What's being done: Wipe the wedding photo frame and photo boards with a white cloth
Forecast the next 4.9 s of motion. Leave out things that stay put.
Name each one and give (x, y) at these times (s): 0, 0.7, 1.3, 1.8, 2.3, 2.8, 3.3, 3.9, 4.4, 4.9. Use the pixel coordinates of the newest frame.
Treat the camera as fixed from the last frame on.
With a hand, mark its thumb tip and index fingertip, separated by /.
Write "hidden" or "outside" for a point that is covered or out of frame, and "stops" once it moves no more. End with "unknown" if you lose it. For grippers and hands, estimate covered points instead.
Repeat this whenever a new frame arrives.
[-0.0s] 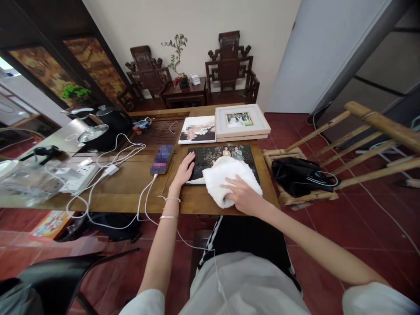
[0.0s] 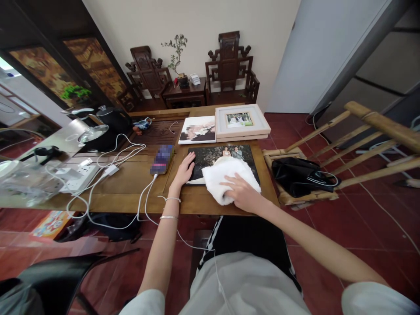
white cloth: (230, 179) (228, 163) (225, 159) (224, 156) (219, 168) (216, 152) (216, 177) (215, 154) (224, 176) (207, 165)
left hand: (194, 163)/(197, 155) (194, 162)/(197, 155) (194, 163)/(197, 155) (194, 163)/(197, 154) (194, 163)/(198, 154) (194, 163)/(197, 154) (195, 163)/(198, 155) (194, 163)/(197, 155) (194, 163)/(198, 154) (184, 156)/(188, 148)
right hand: (237, 194)/(222, 196) (230, 176)/(216, 173) (228, 169)/(215, 166) (226, 166)/(214, 164) (224, 182)/(209, 181) (215, 159)/(205, 157) (218, 192)/(205, 191) (211, 166)/(200, 163) (227, 191)/(213, 193) (203, 179)/(193, 179)

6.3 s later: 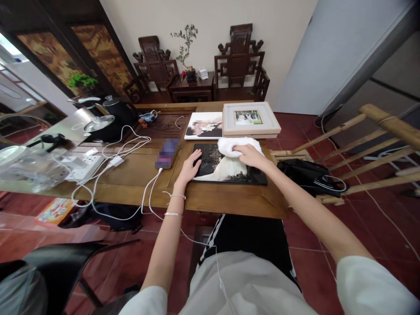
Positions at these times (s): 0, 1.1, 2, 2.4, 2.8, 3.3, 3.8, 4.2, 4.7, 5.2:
white cloth: (240, 147) (252, 143) (255, 166) (248, 142) (253, 172) (244, 159) (242, 148) (244, 183) (235, 148) (238, 167)
right hand: (243, 155)/(229, 152) (261, 150)/(249, 151) (264, 182)/(246, 177) (254, 148)/(240, 148) (260, 191)/(240, 187) (249, 174)/(232, 169) (242, 158)/(229, 155) (249, 203)/(231, 202) (236, 157)/(222, 154) (242, 184)/(224, 180)

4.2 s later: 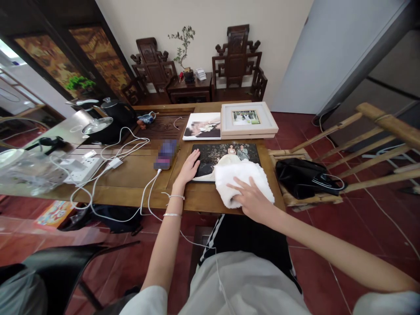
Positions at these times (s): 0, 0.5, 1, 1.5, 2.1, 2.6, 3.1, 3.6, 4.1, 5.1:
white cloth: (243, 183) (233, 148) (236, 167) (231, 164) (228, 147) (225, 182) (222, 146) (224, 171) (226, 161) (223, 175)
right hand: (248, 203)/(230, 202) (234, 157)/(221, 154) (241, 184)/(223, 180) (235, 180)/(217, 174) (227, 154)/(215, 152) (228, 199)/(212, 197) (222, 153)/(209, 151) (229, 187)/(211, 185) (228, 175)/(213, 170) (235, 189)/(217, 193)

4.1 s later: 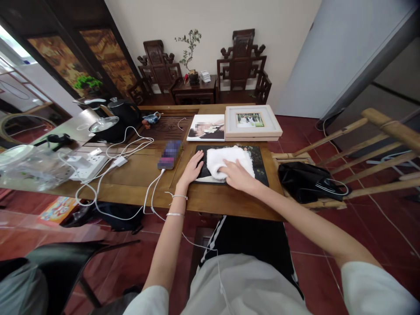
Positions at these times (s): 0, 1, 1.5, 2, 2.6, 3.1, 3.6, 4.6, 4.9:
white cloth: (230, 163) (227, 176) (230, 149) (224, 147) (260, 170) (255, 166) (254, 145) (255, 163) (248, 147)
right hand: (231, 177)/(216, 171) (238, 191)/(220, 194) (225, 158)/(214, 152) (221, 155)/(210, 150) (267, 187)/(249, 182) (263, 182)/(244, 176) (259, 154)/(246, 153) (262, 177)/(244, 174) (252, 157)/(238, 154)

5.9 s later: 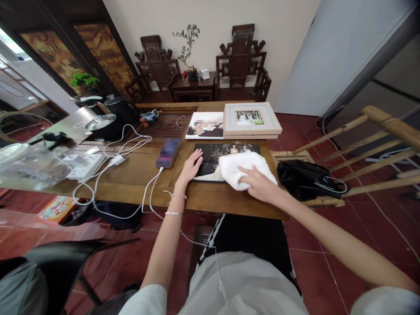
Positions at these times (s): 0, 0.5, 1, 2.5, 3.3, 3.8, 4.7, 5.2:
white cloth: (246, 171) (241, 142) (239, 181) (235, 181) (235, 152) (230, 182) (231, 151) (226, 181)
right hand: (253, 187)/(235, 183) (244, 150)/(232, 150) (246, 200)/(226, 197) (238, 200)/(222, 200) (234, 165)/(221, 160) (234, 200)/(218, 199) (229, 162)/(216, 158) (229, 199)/(212, 197)

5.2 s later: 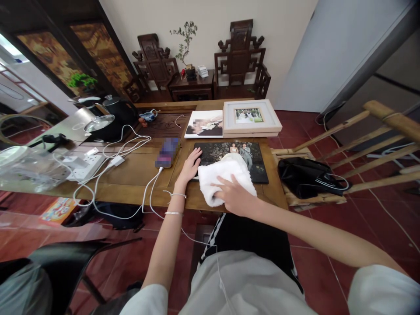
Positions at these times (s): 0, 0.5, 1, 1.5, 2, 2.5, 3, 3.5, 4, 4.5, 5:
white cloth: (226, 180) (231, 148) (217, 157) (230, 170) (226, 147) (216, 144) (260, 154) (261, 178) (254, 143) (261, 161) (262, 176)
left hand: (201, 158)/(205, 151) (200, 158)/(205, 151) (191, 151)/(194, 142) (201, 154)/(202, 148) (201, 158)/(204, 151) stops
right hand: (229, 198)/(212, 197) (230, 158)/(218, 154) (217, 169)/(202, 168) (243, 184)/(224, 188) (224, 155)/(210, 150) (215, 152)/(202, 149) (264, 169)/(247, 163) (271, 200)/(251, 200) (263, 152)/(249, 151) (270, 178)/(252, 173) (272, 195)/(253, 194)

